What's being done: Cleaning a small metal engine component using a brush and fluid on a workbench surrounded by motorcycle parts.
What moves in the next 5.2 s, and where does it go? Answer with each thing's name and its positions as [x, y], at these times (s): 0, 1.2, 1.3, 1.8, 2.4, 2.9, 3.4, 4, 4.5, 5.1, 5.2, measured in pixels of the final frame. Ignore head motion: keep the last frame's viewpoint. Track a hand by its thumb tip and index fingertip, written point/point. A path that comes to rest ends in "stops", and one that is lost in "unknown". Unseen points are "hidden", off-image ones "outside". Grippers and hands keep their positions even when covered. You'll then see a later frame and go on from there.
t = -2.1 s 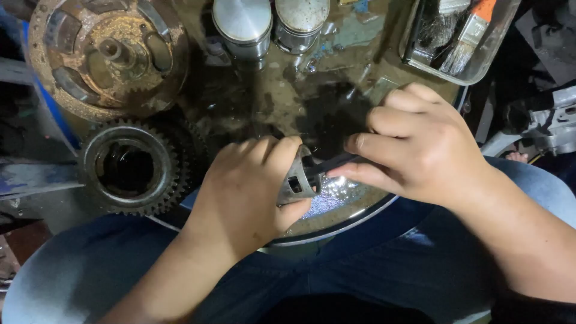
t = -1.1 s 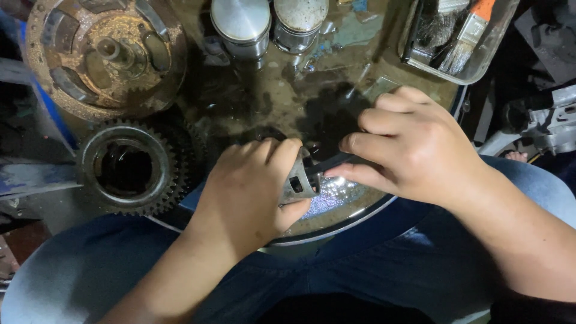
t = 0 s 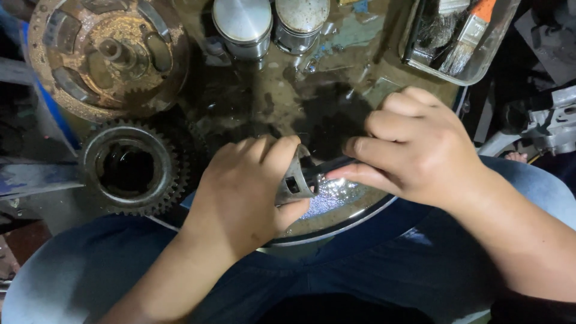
thin black-handled brush: [337, 165] [342, 158] [340, 161] [340, 161] [338, 162] [341, 160] [340, 158] [345, 155] [347, 154] [344, 157] [338, 162]
left hand: [305, 208]/[293, 147] [302, 199]/[289, 139] [306, 205]/[292, 144] [307, 204]/[292, 143] [305, 205]/[292, 142] [305, 203]/[290, 140] [303, 202]/[290, 138] [305, 201]/[291, 135] [304, 201]/[291, 137] [306, 203]/[290, 140] [305, 206]/[291, 147]
right hand: [328, 181]/[354, 150] [336, 170]/[372, 142] [329, 175]/[357, 147] [330, 174]/[362, 149] [330, 178]/[357, 151] [331, 175]/[362, 147] [332, 175]/[365, 146] [340, 170]/[376, 138] [343, 170]/[377, 132] [337, 172]/[374, 139] [330, 179]/[360, 151]

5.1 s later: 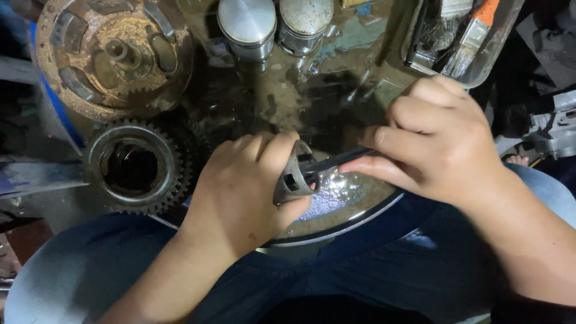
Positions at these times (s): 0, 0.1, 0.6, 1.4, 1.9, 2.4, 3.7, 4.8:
right hand: [338, 172]/[374, 141] [330, 180]/[361, 152] [328, 180]/[355, 151] [344, 170]/[380, 133] [343, 169]/[377, 131] [347, 169]/[378, 131] [331, 176]/[361, 147] [329, 176]/[359, 150]

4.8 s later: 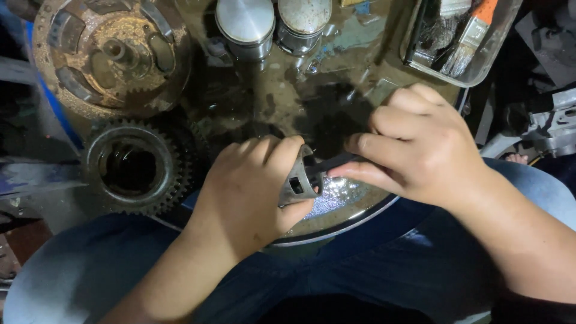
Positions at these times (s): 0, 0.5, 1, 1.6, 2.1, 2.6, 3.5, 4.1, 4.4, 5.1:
thin black-handled brush: [340, 162] [337, 164] [343, 159] [348, 153] [340, 162] [344, 156] [341, 162] stops
left hand: [311, 208]/[298, 146] [307, 207]/[294, 150] [308, 204]/[296, 148] [309, 207]/[297, 146] [313, 207]/[299, 151] [312, 208]/[301, 148] [312, 208]/[300, 152] [312, 208]/[298, 167] [312, 209]/[301, 156] [316, 208]/[302, 146]
right hand: [329, 175]/[360, 149] [328, 176]/[358, 149] [333, 173]/[364, 147] [343, 167]/[378, 131] [329, 175]/[356, 145] [335, 171]/[372, 143] [332, 175]/[362, 147] [332, 177]/[353, 146] [337, 175]/[364, 146] [339, 176]/[365, 150]

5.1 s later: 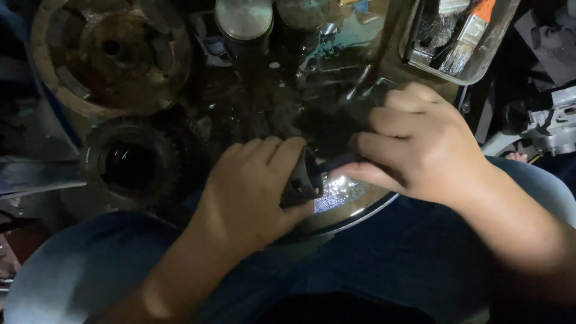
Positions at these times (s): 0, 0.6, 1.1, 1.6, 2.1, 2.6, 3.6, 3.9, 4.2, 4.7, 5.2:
grey metal piston with slotted skirt: [297, 178] [293, 175] [294, 167] [292, 168] [294, 164] [283, 151] [286, 157] [287, 157] [290, 159] [287, 158] [285, 154]
thin black-handled brush: [340, 162] [344, 154] [347, 151] [348, 153] [350, 152] [349, 136] [351, 141] [349, 141] [344, 146] [345, 145] [350, 140]
left hand: [315, 207]/[300, 145] [309, 199]/[298, 144] [313, 195]/[297, 134] [304, 194]/[297, 129] [310, 184]/[302, 125] [312, 171]/[296, 109] [301, 178]/[296, 113] [298, 178]/[298, 113] [302, 180]/[301, 116] [300, 176]/[299, 114] [302, 175]/[296, 111]
right hand: [337, 175]/[363, 149] [335, 167]/[364, 142] [339, 164]/[371, 138] [343, 160]/[364, 136] [344, 162]/[364, 138] [355, 151]/[381, 125] [356, 152]/[402, 132] [352, 153]/[390, 130] [343, 159]/[367, 133] [346, 157]/[381, 135] [355, 151]/[396, 128]

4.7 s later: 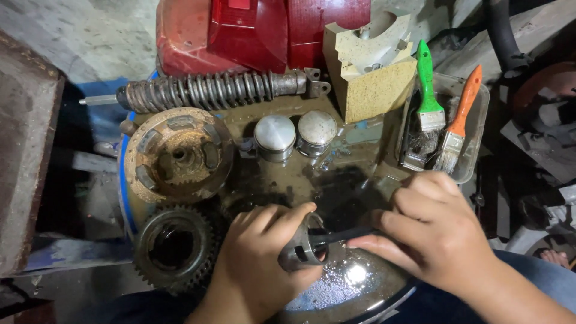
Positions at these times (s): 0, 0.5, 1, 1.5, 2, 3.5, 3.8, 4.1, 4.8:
left hand: [313, 263]/[311, 206] [314, 262]/[309, 203] [313, 260]/[310, 203] [318, 261]/[312, 204] [323, 262]/[313, 205] [317, 259]/[310, 203] [325, 261]/[315, 204] [316, 258]/[309, 200] [316, 260]/[308, 203]
right hand: [353, 245]/[382, 227] [360, 240]/[394, 221] [361, 241]/[403, 227] [357, 244]/[389, 225] [354, 247]/[381, 224] [349, 246]/[373, 225] [348, 247]/[370, 226] [359, 241]/[382, 216] [348, 248]/[374, 229]

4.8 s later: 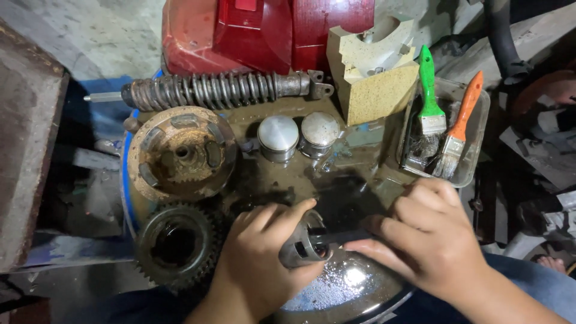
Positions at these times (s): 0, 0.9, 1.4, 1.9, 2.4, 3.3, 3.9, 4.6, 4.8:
right hand: [350, 248]/[376, 230] [354, 245]/[380, 223] [358, 244]/[387, 223] [362, 243]/[391, 221] [354, 247]/[385, 229] [351, 250]/[378, 229] [351, 247]/[378, 228] [350, 249]/[377, 228] [354, 244]/[388, 227]

